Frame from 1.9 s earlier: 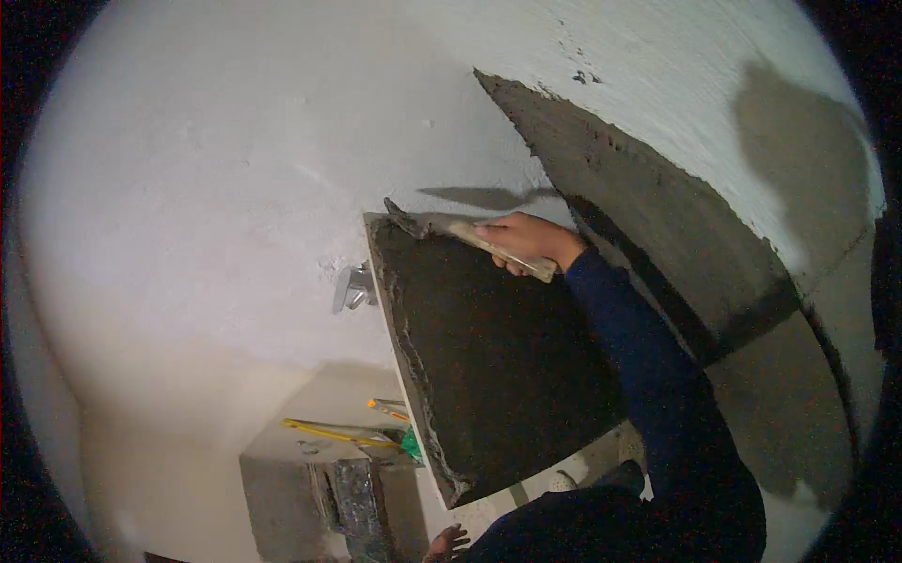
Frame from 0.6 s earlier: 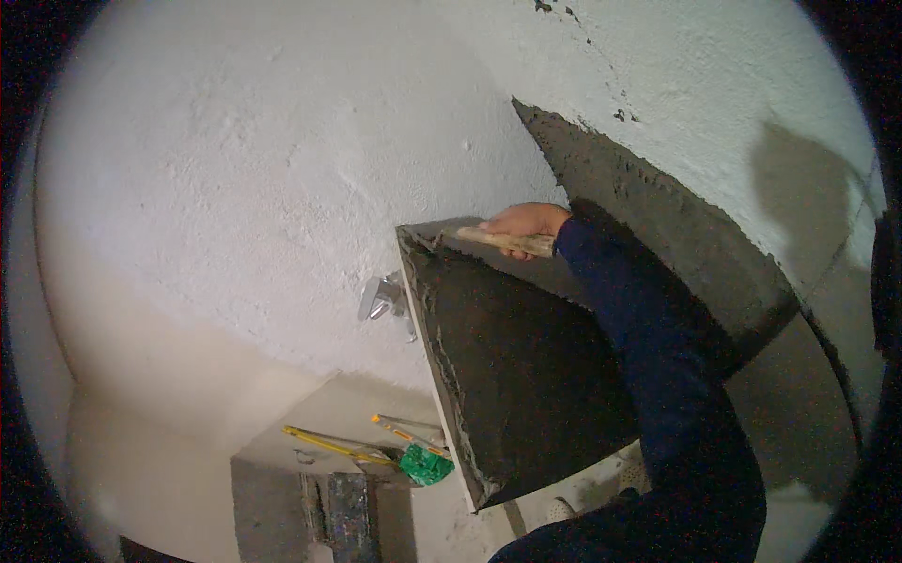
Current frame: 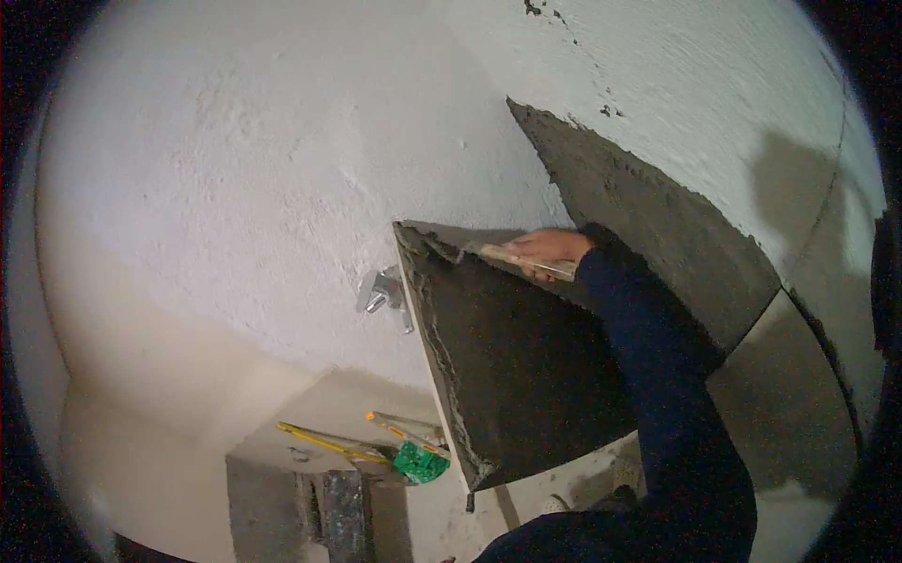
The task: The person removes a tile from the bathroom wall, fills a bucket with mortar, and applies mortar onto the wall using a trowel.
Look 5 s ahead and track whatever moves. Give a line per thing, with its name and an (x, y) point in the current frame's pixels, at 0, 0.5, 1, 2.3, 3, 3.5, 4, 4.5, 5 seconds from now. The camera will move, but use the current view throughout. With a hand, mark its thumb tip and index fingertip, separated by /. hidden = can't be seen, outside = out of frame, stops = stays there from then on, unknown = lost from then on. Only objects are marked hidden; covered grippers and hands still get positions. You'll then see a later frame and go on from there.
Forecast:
wooden-handled trowel: (496, 253) (521, 286) (551, 285) (596, 392) (596, 318) (637, 380) (673, 457) (677, 462) (678, 463)
right hand: (512, 248)/(506, 258) (552, 290)/(541, 292) (550, 284)/(554, 286) (627, 395)/(621, 414) (588, 313)/(593, 329) (630, 377)/(629, 375) (675, 470)/(674, 476) stops

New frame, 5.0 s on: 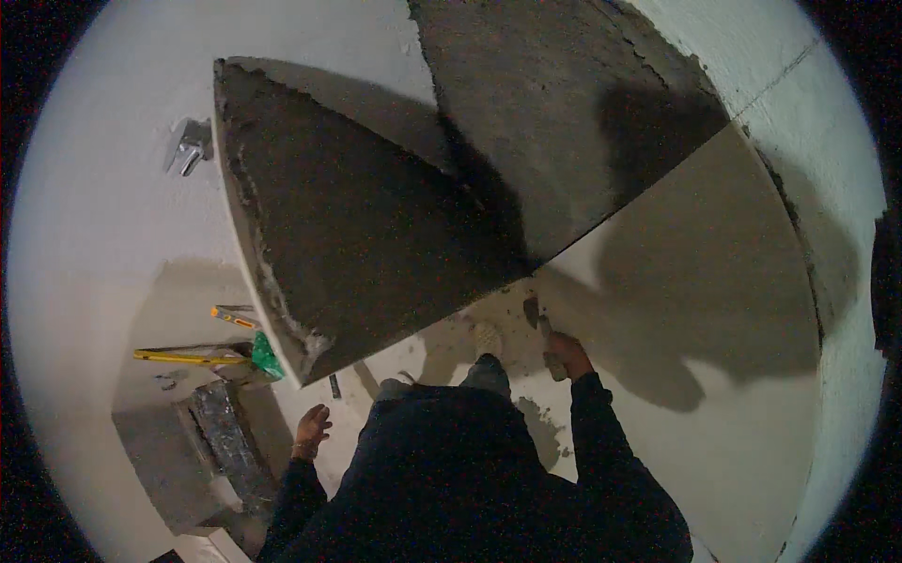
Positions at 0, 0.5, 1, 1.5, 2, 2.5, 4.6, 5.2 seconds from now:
wooden-handled trowel: (544, 328) (510, 372) (476, 401) (404, 324) (393, 317) (386, 314) (357, 348) (523, 454)
left hand: (325, 411)/(324, 408) (308, 415)/(311, 411) (314, 438)/(315, 431) (351, 458)/(360, 456) (402, 494)/(411, 492) (396, 499)/(404, 499) (355, 461)/(355, 454) (354, 416)/(357, 407)
right hand: (543, 337)/(544, 345) (512, 375)/(508, 377) (472, 412)/(476, 405) (412, 336)/(410, 323) (397, 321)/(391, 314) (391, 318)/(397, 324) (377, 362)/(379, 363) (527, 490)/(524, 489)

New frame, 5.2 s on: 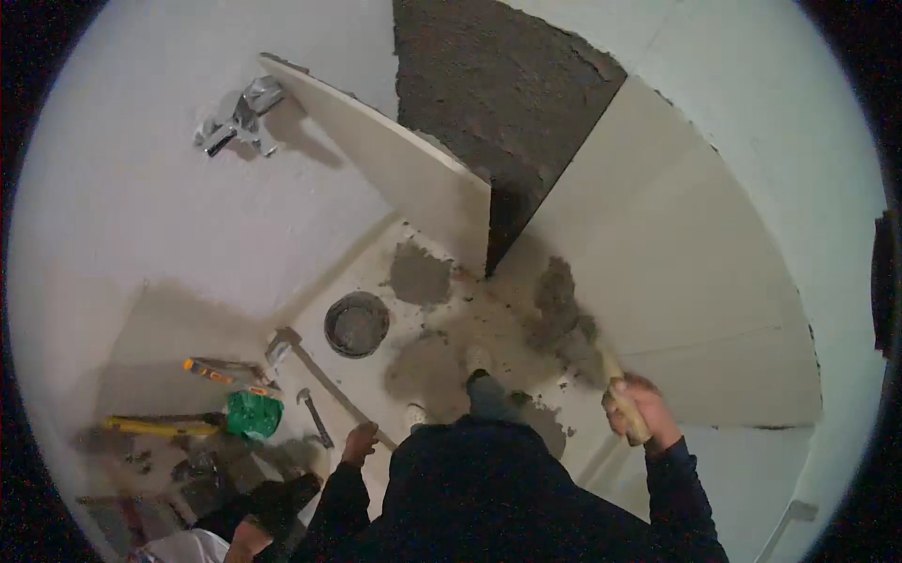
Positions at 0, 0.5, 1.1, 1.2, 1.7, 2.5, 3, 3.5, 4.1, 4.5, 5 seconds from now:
wooden-handled trowel: (603, 355) (560, 207) (541, 175) (543, 172) (542, 184) (508, 172) (440, 178) (455, 182) (445, 181) (476, 222) (449, 157)
left hand: (374, 433)/(373, 426) (402, 437)/(396, 441) (398, 429)/(393, 436) (396, 419)/(393, 427) (363, 403)/(362, 407) (321, 405)/(322, 407) (335, 426)/(328, 408) (367, 430)/(365, 433) (359, 430)/(359, 432) (350, 429)/(349, 429) (347, 428)/(349, 430)
right hand: (621, 385)/(615, 392) (609, 236)/(596, 237) (586, 198)/(576, 201) (588, 197)/(578, 200) (567, 202)/(560, 202) (520, 193)/(517, 185) (472, 216)/(466, 180) (476, 205)/(472, 187) (467, 184)/(461, 182) (495, 225)/(498, 234) (466, 157)/(455, 155)

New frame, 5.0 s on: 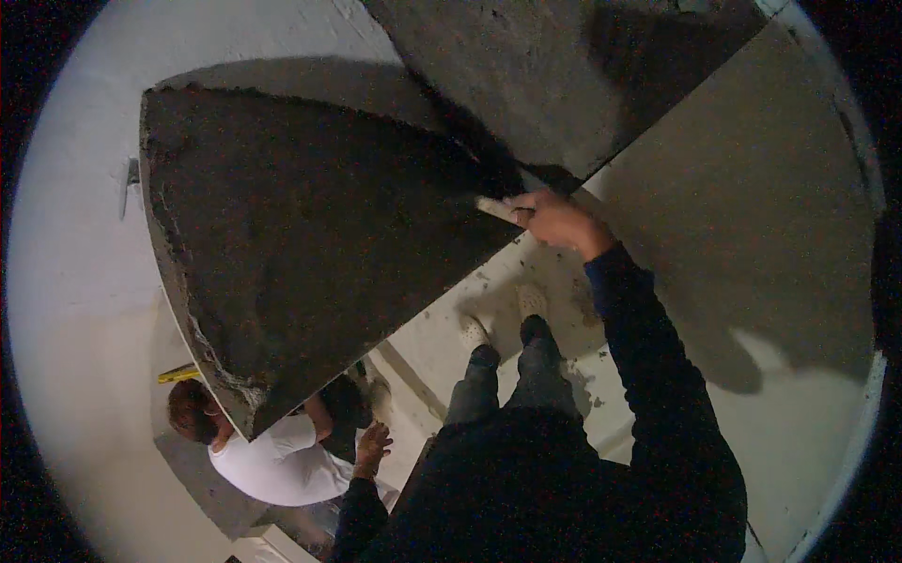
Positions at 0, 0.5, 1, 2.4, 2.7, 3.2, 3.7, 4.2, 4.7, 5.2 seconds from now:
wooden-handled trowel: (492, 207) (519, 232) (507, 269) (569, 273) (575, 282) (585, 293) (558, 242) (514, 221) (449, 216) (476, 202)
left hand: (383, 430)/(386, 425) (369, 438)/(372, 434) (368, 441)/(372, 435) (406, 425)/(404, 422) (416, 413)/(414, 412) (424, 409)/(423, 406) (419, 417)/(419, 412) (412, 430)/(410, 423) (330, 332)/(325, 328) (306, 330)/(307, 336)
right hand: (513, 213)/(502, 199) (533, 232)/(537, 223) (549, 291)/(537, 279) (587, 297)/(584, 287) (591, 300)/(589, 293) (600, 307)/(596, 313) (576, 262)/(571, 264) (528, 228)/(519, 224) (469, 235)/(470, 240) (497, 246)/(504, 239)

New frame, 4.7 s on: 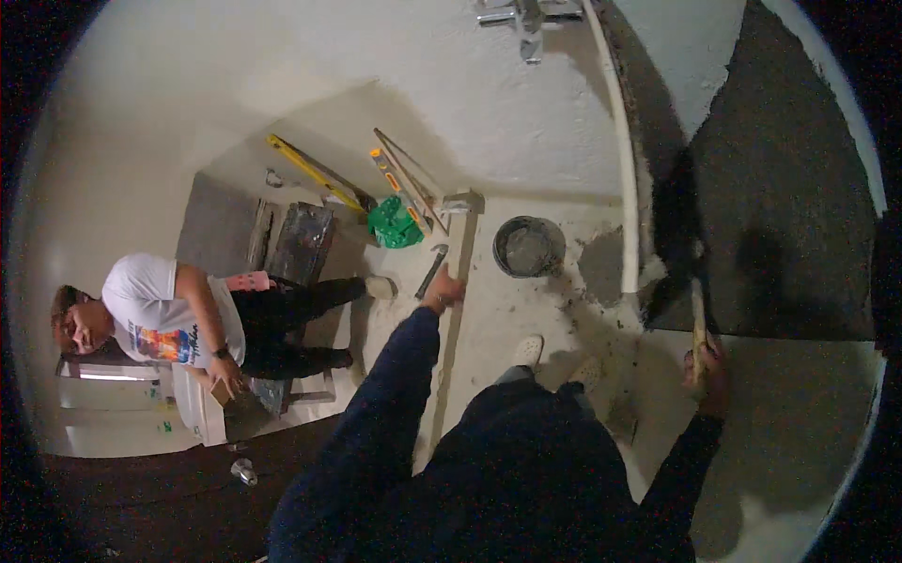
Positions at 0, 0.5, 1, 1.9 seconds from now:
wooden-handled trowel: (699, 310) (704, 309) (689, 286) (687, 268)
left hand: (468, 281)/(462, 271) (441, 256)/(434, 261) (438, 329)/(450, 354) (454, 368)/(439, 352)
right hand: (703, 341)/(692, 342) (692, 358)/(694, 355) (695, 295)/(697, 303) (684, 284)/(690, 279)

